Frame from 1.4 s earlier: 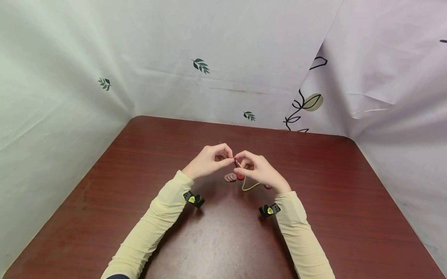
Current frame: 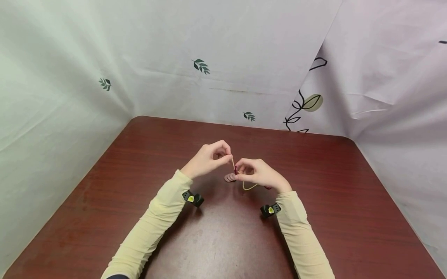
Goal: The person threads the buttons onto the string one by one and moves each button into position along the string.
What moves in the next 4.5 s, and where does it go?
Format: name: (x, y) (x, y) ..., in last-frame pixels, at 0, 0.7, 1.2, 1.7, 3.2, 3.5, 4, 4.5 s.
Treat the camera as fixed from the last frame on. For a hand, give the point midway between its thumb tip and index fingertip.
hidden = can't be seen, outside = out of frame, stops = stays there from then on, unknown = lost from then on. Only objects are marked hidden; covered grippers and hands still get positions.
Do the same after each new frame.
yellow string: (244, 189) (243, 189) (238, 186) (236, 178) (243, 175) (244, 174) (245, 170) (244, 169)
dark red button: (235, 170) (235, 173) (238, 189) (237, 188) (247, 187) (250, 187) (256, 186) (259, 185)
left hand: (227, 158) (228, 159) (227, 158) (227, 156) (224, 153) (223, 152) (220, 151) (217, 149)
right hand: (232, 178) (232, 179) (230, 180) (232, 186) (245, 187) (249, 187) (256, 186) (259, 186)

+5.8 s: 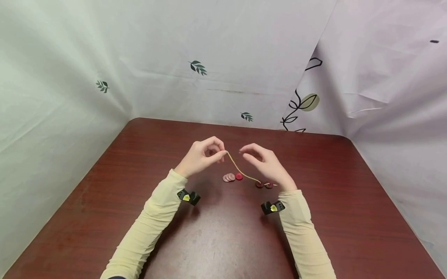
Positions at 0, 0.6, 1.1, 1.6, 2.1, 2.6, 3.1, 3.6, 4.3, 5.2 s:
yellow string: (242, 174) (251, 171) (255, 169) (256, 173) (255, 173) (256, 173) (255, 175) (256, 175) (246, 178) (247, 177)
pale pink button: (231, 177) (231, 177) (231, 177) (231, 177) (231, 177) (231, 175) (231, 179) (230, 172) (234, 164) (235, 164)
left hand: (222, 154) (226, 158) (226, 160) (228, 164) (228, 172) (231, 179) (229, 181) (227, 174) (232, 166) (233, 167)
right hand: (239, 155) (233, 162) (234, 162) (236, 161) stops

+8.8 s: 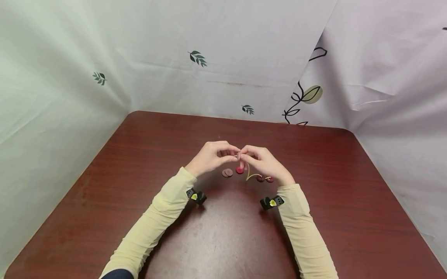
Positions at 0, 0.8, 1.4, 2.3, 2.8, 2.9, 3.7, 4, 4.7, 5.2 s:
yellow string: (248, 175) (245, 179) (241, 179) (244, 175) (244, 174) (244, 174) (247, 174) (247, 172) (248, 162) (246, 160)
pale pink button: (239, 156) (236, 159) (237, 156) (241, 155) (241, 155) (242, 155) (243, 157) (244, 159) (248, 161) (250, 165)
left hand: (236, 157) (233, 157) (233, 155) (231, 153) (229, 151) (230, 151) (228, 149) (227, 148) (224, 145) (221, 143)
right hand: (236, 160) (234, 161) (233, 162) (236, 157) (237, 157) (237, 157) (238, 159) (240, 161) (245, 164) (247, 168)

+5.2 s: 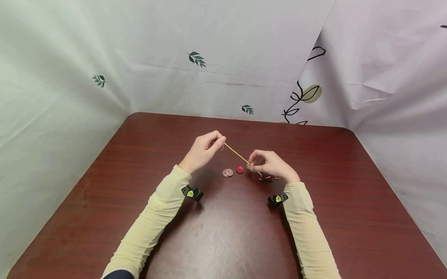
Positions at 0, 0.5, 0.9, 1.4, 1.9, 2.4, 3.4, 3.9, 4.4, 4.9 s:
yellow string: (246, 160) (246, 162) (246, 162) (245, 162) (245, 166) (246, 167) (249, 167) (252, 168) (256, 167) (257, 168)
pale pink button: (250, 165) (253, 169) (255, 171) (257, 173) (254, 177) stops
left hand: (220, 143) (220, 143) (221, 143) (221, 144) (222, 145) (223, 146) (229, 150) (230, 152) (232, 165) (229, 176)
right hand: (247, 168) (249, 170) (251, 171) (253, 176) (255, 177) (254, 168) (231, 153) (234, 155) (241, 154) (241, 157)

